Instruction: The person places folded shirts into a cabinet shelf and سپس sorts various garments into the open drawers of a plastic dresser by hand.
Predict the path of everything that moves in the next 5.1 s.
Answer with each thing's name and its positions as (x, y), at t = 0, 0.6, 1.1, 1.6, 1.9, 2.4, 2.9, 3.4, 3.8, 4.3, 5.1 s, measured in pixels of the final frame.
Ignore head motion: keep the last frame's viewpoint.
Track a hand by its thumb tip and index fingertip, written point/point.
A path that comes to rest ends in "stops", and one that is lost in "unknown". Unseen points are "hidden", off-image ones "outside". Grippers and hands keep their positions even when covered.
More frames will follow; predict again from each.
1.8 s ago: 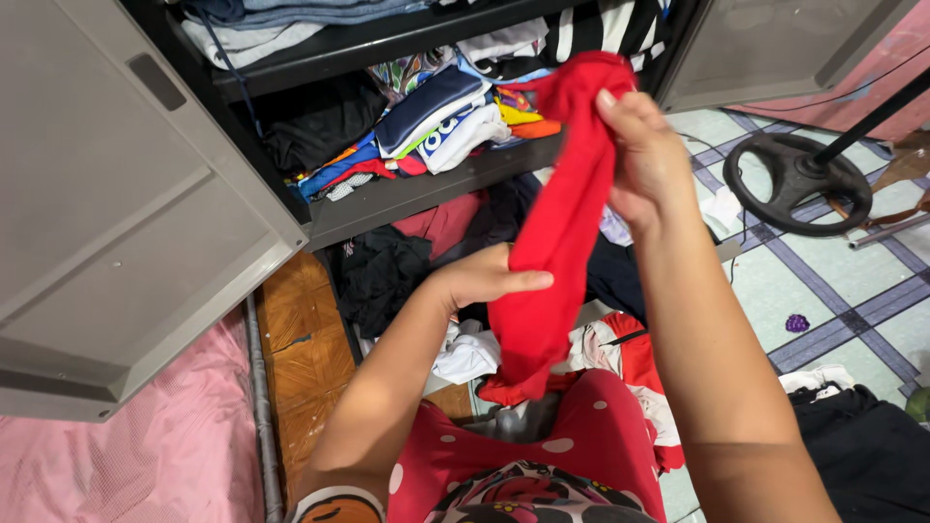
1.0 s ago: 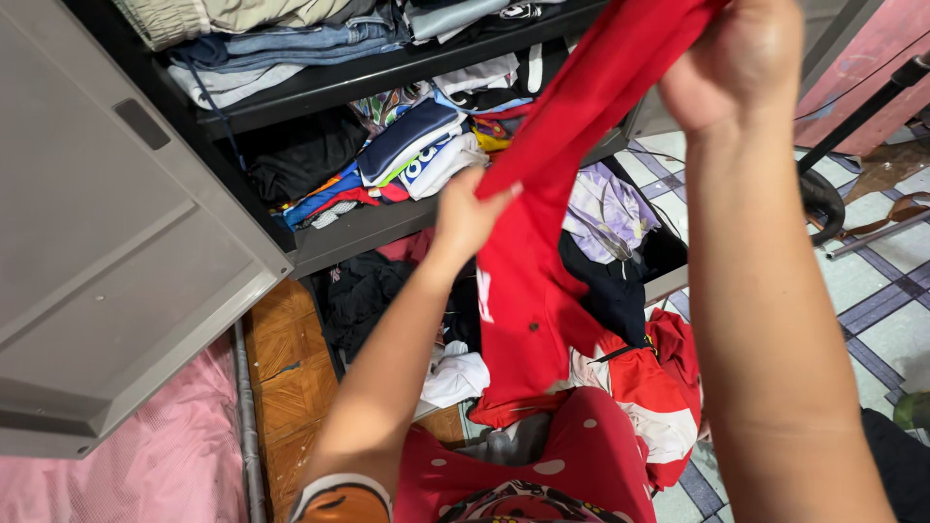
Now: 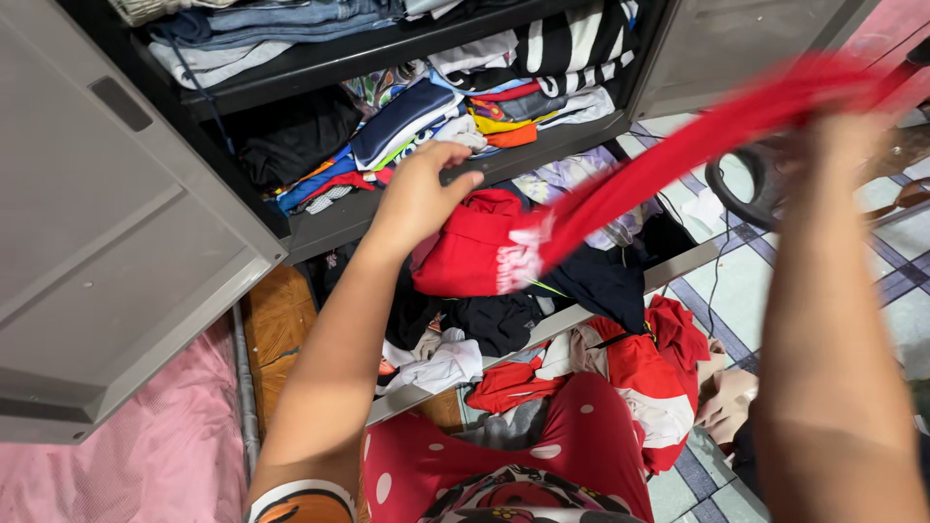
red long-sleeved shirt: (618, 192) (802, 290) (763, 297) stops
navy garment with neon stripes: (581, 279) (581, 279) (581, 279) (471, 282) (470, 263) (505, 253) (524, 256) (498, 293) (495, 295) (513, 309) (513, 309)
white garment with orange print: (436, 360) (436, 360) (436, 360) (427, 376) (411, 348) (398, 364) stops
crumpled black garment: (494, 320) (494, 320) (494, 320) (494, 320) (494, 320) (504, 320) (399, 253) (390, 304) (392, 294) (391, 302) (391, 302)
lilac floral garment: (581, 182) (581, 182) (581, 182) (581, 182) (581, 182) (581, 182) (581, 182) (581, 182) (581, 182) (581, 182) (608, 140)
black shorts with white drawstring: hidden hidden hidden hidden hidden hidden hidden (569, 246) (569, 246) (569, 246) (621, 224)
left hand: (477, 181)/(465, 155) (515, 175)/(507, 156) (420, 218)/(423, 207) (452, 366)/(456, 337) (415, 327)/(416, 310) (481, 337)/(500, 310) (334, 210)/(327, 192) (456, 346)/(433, 313) (461, 331)/(434, 302) (441, 310)/(387, 256) (597, 230)/(591, 224)
right hand: (721, 93)/(720, 80) (674, 185)/(706, 154) (539, 214)/(542, 191) (514, 302)/(516, 240) (533, 250)/(533, 221) (542, 266)/(546, 247) (546, 244)/(591, 197) (486, 326)/(496, 314) (494, 336)/(504, 326) (502, 308)/(504, 275) (659, 169)/(638, 143)

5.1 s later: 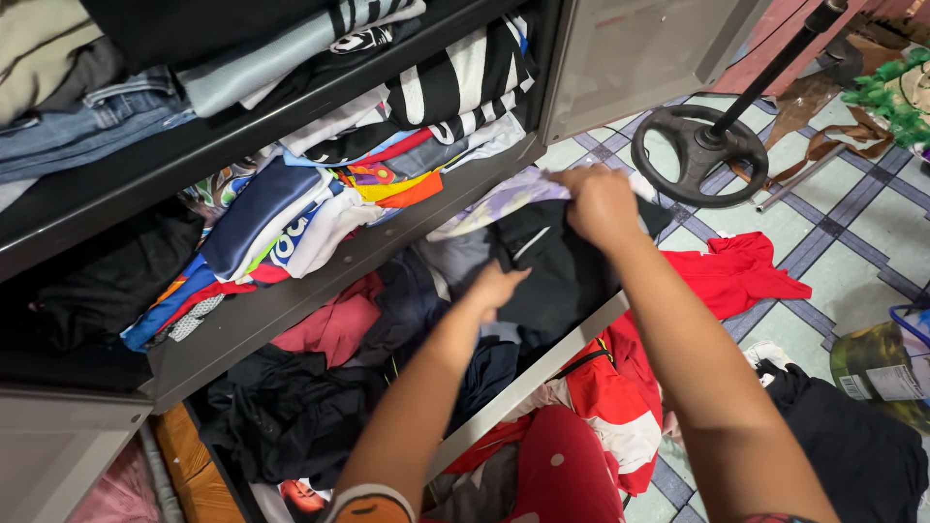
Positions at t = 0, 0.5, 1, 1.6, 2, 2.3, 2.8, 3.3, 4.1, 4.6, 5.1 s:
lilac floral garment: (516, 196) (512, 245) (520, 252) stops
black shorts with white drawstring: (552, 269) (520, 325) (517, 345) stops
bundle of black, cream and maroon clothes: (850, 443) (850, 443) (850, 443) (850, 443) (850, 443) (850, 443) (850, 443) (850, 443) (861, 488) (923, 513) outside
grey plastic drawer: (545, 368) (545, 368) (545, 368) (553, 405) (474, 476) (456, 464) (482, 432) (499, 393) stops
left hand: (530, 270)/(523, 260) (496, 300)/(489, 293) (503, 305)/(482, 249) (557, 356)/(567, 313) (558, 387)/(558, 347) (549, 376)/(529, 359) (559, 373)/(536, 354) (789, 484)/(779, 475) (748, 456)/(725, 434) outside (845, 460)/(837, 452)
right hand: (580, 206)/(552, 180) (537, 319)/(531, 305) (525, 342)/(553, 283) (603, 376)/(595, 343) (675, 488)/(672, 450) outside (827, 491)/(812, 457) (841, 450)/(828, 451) outside/(830, 482) (876, 522)/(893, 510) outside

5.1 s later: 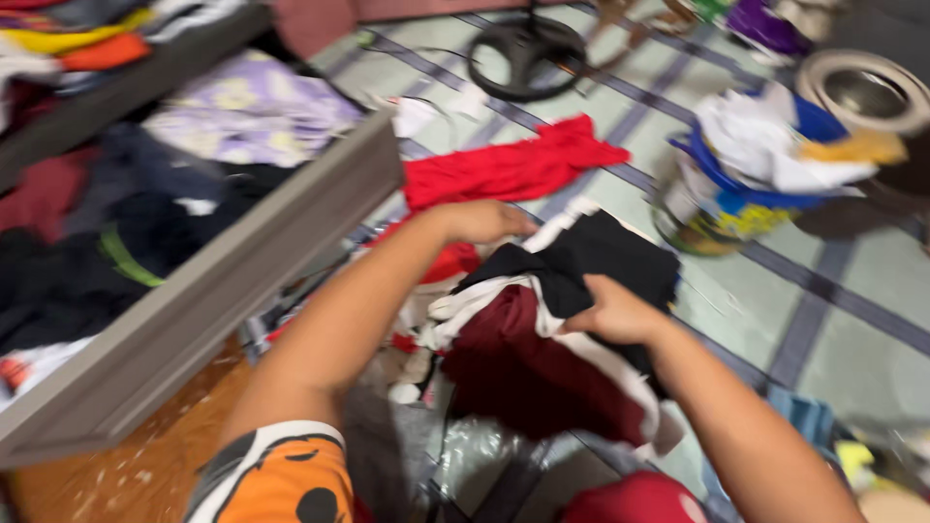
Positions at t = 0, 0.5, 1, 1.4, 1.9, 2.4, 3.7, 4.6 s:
bundle of black, cream and maroon clothes: (545, 327) (362, 191) outside (232, 96) (286, 164) (290, 165) (261, 119) (261, 119)
left hand: (529, 228)/(538, 230) (212, 160)/(262, 226) (171, 71)/(208, 56) (204, 120)/(193, 115) (239, 119)/(199, 91) (239, 119)/(194, 88) (496, 327)/(506, 311) (522, 319)/(514, 316)
right hand: (561, 328)/(555, 290) (399, 157)/(402, 129) (200, 70)/(91, 6) (276, 119)/(256, 111) (258, 109)/(293, 82) (299, 99)/(341, 91) (543, 329)/(549, 318) (565, 301)/(562, 265)

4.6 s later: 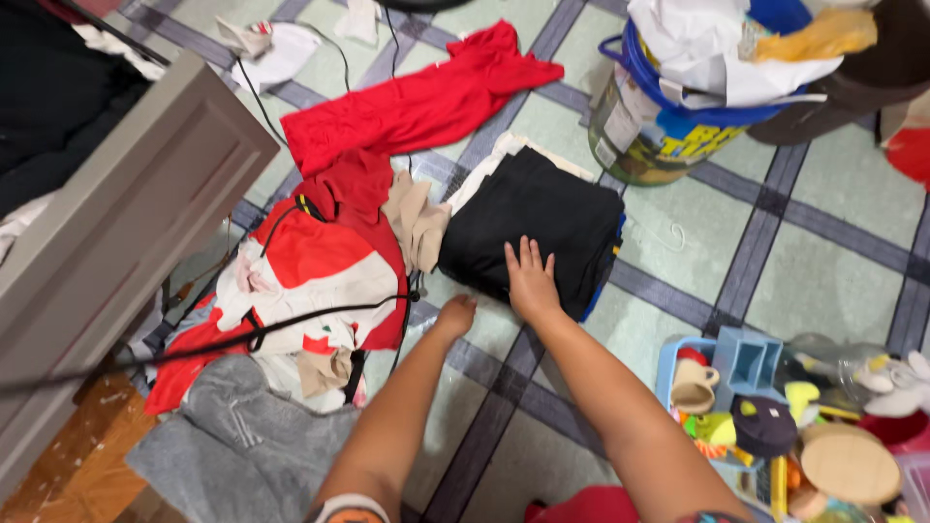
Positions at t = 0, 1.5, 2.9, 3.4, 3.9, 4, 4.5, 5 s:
blue-white shorts bundled with grey knit: (607, 269) (607, 269) (607, 269) (527, 275) (526, 345) (493, 391) outside hidden
folded stack of black and white clothes: (530, 225) (555, 214) (555, 194) (549, 200) (570, 227) (563, 216) stops
beige cloth: (416, 221) (432, 221) (388, 198) stops
left hand: (476, 296)/(468, 292) (501, 255)/(499, 259) (441, 243)/(443, 255) (515, 240)/(513, 252) (506, 308)/(503, 306) (480, 327)/(477, 325) (218, 420)/(243, 403) outside
right hand: (518, 280)/(510, 240) (566, 268)/(564, 224) (559, 251)/(575, 212) (556, 255)/(564, 221) (580, 279)/(573, 244) (554, 305)/(549, 286) (282, 400)/(305, 407) outside

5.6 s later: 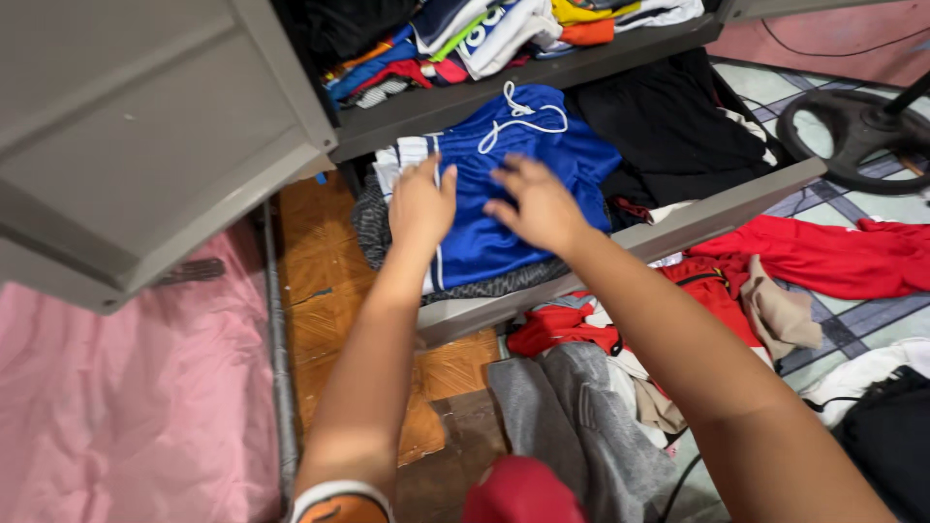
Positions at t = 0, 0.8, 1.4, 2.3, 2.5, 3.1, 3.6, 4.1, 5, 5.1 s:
bundle of black, cream and maroon clothes: (668, 134) (668, 134) (668, 134) (668, 134) (668, 134) (654, 123) (616, 114) (615, 132) hidden hidden
blue-white shorts bundled with grey knit: (487, 196) (492, 211) (557, 208) (557, 208) (557, 208) (497, 161) (481, 142) (470, 175) (499, 110) (499, 110)
grey plastic drawer: (632, 250) (632, 250) (632, 250) (640, 281) (622, 259) (593, 175) (593, 175) (593, 175) (551, 118) (552, 119)
left hand: (457, 174)/(442, 162) (423, 196)/(385, 191) (517, 241)/(445, 208) (541, 313)/(505, 271) (528, 287)/(489, 246) (504, 185)/(484, 161) (501, 148)/(489, 132) (539, 162)/(522, 148) (468, 124)/(432, 81) (469, 122)/(437, 82)
right hand: (491, 209)/(498, 171) (515, 153)/(528, 127) (637, 267)/(634, 230) (681, 259)/(702, 208) (669, 237)/(688, 188) (579, 150)/(583, 130) (609, 96)/(629, 99) (605, 128)/(624, 101) (636, 44)/(648, 11) (639, 46)/(650, 16)

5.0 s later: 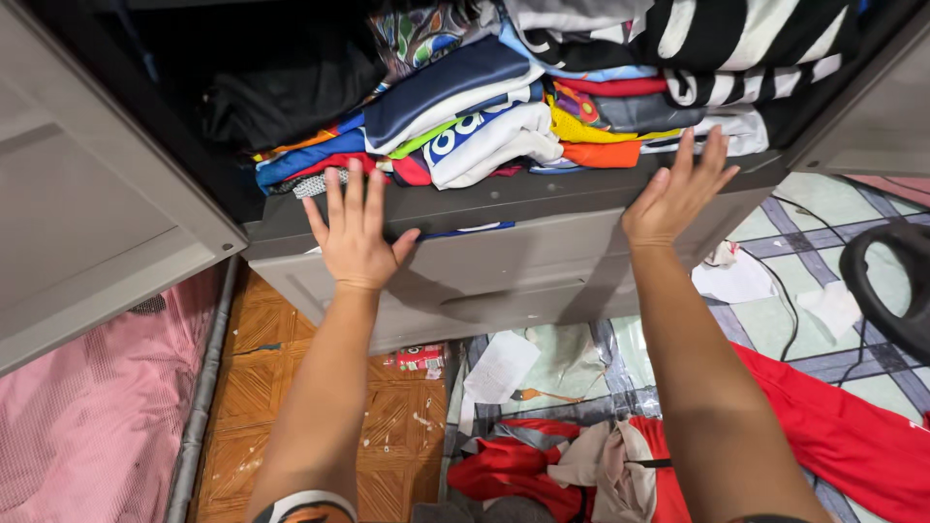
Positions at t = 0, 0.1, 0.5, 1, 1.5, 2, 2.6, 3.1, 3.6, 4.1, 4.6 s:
grey plastic drawer: (516, 261) (520, 260) (501, 273) stops
grey plastic drawer: (516, 312) (516, 312) (516, 312) (520, 306) (526, 312) (552, 400) (554, 463) (540, 494) (544, 472) (544, 472) (543, 494)
light grey garment: hidden hidden hidden hidden hidden (606, 313) (606, 313) (606, 313) (623, 329) (636, 373) (620, 381)
left hand: (420, 229)/(377, 173) (423, 226)/(383, 174) (423, 218)/(391, 175) (418, 210)/(387, 172) (407, 209)/(383, 175) (403, 204)/(383, 176) (397, 243)/(382, 201) (512, 474)/(527, 459) (494, 403)/(499, 387) (548, 410)/(564, 378) (619, 430)/(617, 419)
right hand: (665, 168)/(690, 128) (669, 170)/(692, 133) (559, 307)/(548, 306) (520, 316)/(516, 318) (515, 333)/(512, 328) (535, 418)/(534, 409) (564, 475)/(563, 473) (535, 472)/(549, 472) (579, 347)/(581, 306) (545, 430)/(563, 401) (590, 453)/(604, 420)

